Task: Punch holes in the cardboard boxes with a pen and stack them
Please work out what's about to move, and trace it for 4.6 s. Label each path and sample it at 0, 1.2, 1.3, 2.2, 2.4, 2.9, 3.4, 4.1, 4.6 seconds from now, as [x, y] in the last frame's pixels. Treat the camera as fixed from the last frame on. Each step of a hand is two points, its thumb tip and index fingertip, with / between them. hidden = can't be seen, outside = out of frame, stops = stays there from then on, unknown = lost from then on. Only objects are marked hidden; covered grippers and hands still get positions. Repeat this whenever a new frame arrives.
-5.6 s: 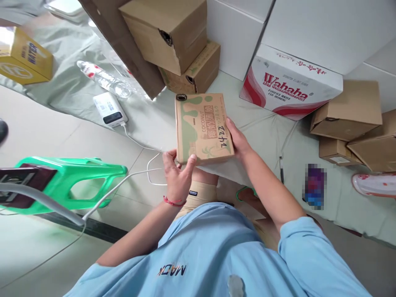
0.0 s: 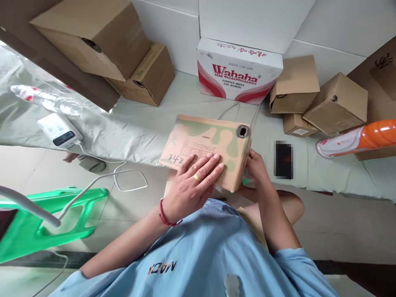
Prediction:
coconut-print box marked 2422: [207, 150] [215, 150] stops
left hand: [213, 182]/[225, 165] [236, 185]/[254, 163] stops

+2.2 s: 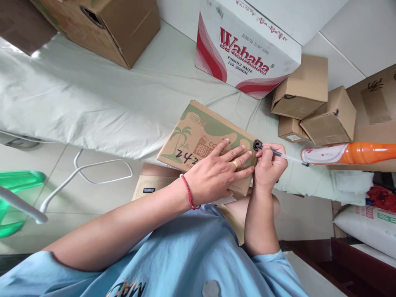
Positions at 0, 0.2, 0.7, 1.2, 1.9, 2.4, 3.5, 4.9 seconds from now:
black smartphone: hidden hidden hidden hidden hidden hidden [276, 159] [271, 176]
left hand: [229, 192]/[254, 170] [230, 191]/[253, 170] [230, 193]/[253, 170] [230, 192]/[252, 171] [230, 192]/[251, 171] [230, 192]/[252, 170] [231, 190]/[249, 165] [240, 177]/[254, 165]
right hand: [267, 147]/[263, 150] [268, 149]/[265, 152] [268, 143]/[265, 145] [271, 145]/[268, 147] [273, 147]/[269, 149] [273, 152]/[269, 154] [264, 161]/[267, 162] [239, 187]/[273, 173]

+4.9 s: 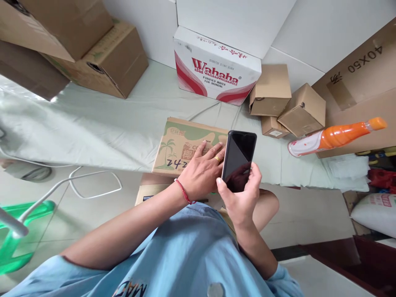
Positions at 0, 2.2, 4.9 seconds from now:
coconut-print box marked 2422: [193, 150] [200, 156] [317, 91]
black smartphone: [238, 161] [259, 163] [259, 163]
left hand: [224, 172]/[235, 159] [171, 165]/[170, 137] unknown
right hand: [219, 178]/[249, 163] [238, 168]/[226, 160] [251, 177]/[252, 178]

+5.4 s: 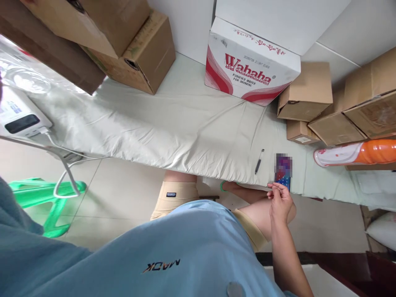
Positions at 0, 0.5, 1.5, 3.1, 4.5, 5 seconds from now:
long plain cardboard box: [93, 23] [176, 66] [237, 165] [274, 189] [258, 194] [268, 197]
right hand: [273, 186]/[274, 185] [271, 182]/[273, 182] [269, 174]/[263, 178] [280, 209]/[304, 190] [246, 191]/[244, 190] [269, 171]/[266, 173]

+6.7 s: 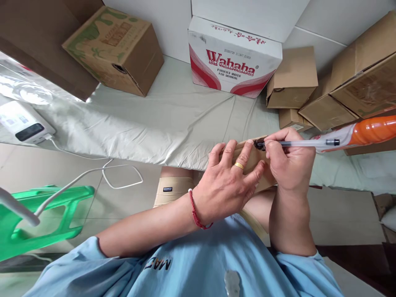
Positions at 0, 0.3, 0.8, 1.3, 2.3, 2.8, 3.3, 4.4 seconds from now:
black and clear pen: [298, 144] [298, 143] [304, 143] [311, 144] [306, 144] [304, 143] hidden hidden
left hand: [254, 181]/[263, 162] [254, 181]/[262, 161] [254, 182]/[262, 162] [255, 181]/[263, 163] [254, 183]/[263, 163] [254, 184]/[263, 165] [249, 191]/[259, 162] [230, 187]/[256, 164]
right hand: [270, 141]/[267, 147] [270, 141]/[267, 147] [274, 143]/[271, 150] [281, 144]/[278, 151] [275, 138]/[272, 143] [275, 137]/[272, 143] [274, 148]/[277, 156] [267, 174]/[282, 171]

